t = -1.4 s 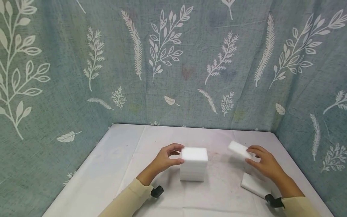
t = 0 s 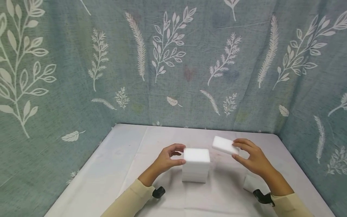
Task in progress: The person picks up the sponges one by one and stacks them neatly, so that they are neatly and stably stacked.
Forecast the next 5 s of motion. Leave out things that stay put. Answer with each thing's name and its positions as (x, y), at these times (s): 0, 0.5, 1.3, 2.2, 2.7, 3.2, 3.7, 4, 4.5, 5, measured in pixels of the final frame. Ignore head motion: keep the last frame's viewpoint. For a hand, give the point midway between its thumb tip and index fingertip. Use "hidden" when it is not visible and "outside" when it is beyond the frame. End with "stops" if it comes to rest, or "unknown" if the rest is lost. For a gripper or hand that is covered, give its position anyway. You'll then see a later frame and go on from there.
white rectangular sponge: (226, 146) (220, 146) (211, 147) (201, 150) (199, 151) stops
right hand: (226, 151) (221, 150) (211, 151) (201, 153) unknown

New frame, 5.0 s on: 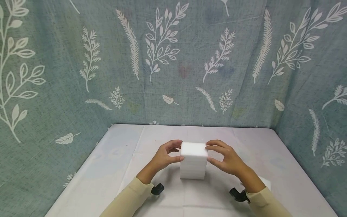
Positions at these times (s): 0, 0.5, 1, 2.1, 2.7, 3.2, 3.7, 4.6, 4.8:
white rectangular sponge: (265, 183) (265, 183) (265, 183) (265, 183) (265, 183) (253, 185) (244, 180) stops
right hand: (200, 154) (207, 155) (214, 159) (231, 169) (235, 177) (239, 179) (234, 178) (238, 180) (239, 181)

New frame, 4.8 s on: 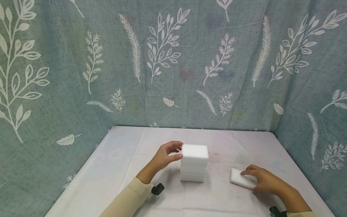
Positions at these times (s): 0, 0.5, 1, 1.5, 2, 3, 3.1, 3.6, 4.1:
white rectangular sponge: (244, 179) (244, 179) (240, 168) (234, 155) (231, 152) (223, 144) (222, 143) (215, 143) (209, 144)
right hand: (239, 184) (239, 183) (235, 171) (230, 160) (227, 156) (220, 147) (219, 147) (212, 146) (206, 148)

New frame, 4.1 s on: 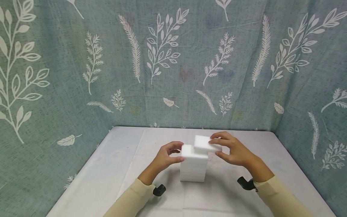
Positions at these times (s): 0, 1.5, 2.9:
white rectangular sponge: (208, 144) (195, 148) (195, 149)
right hand: (205, 148) (194, 152) (193, 151)

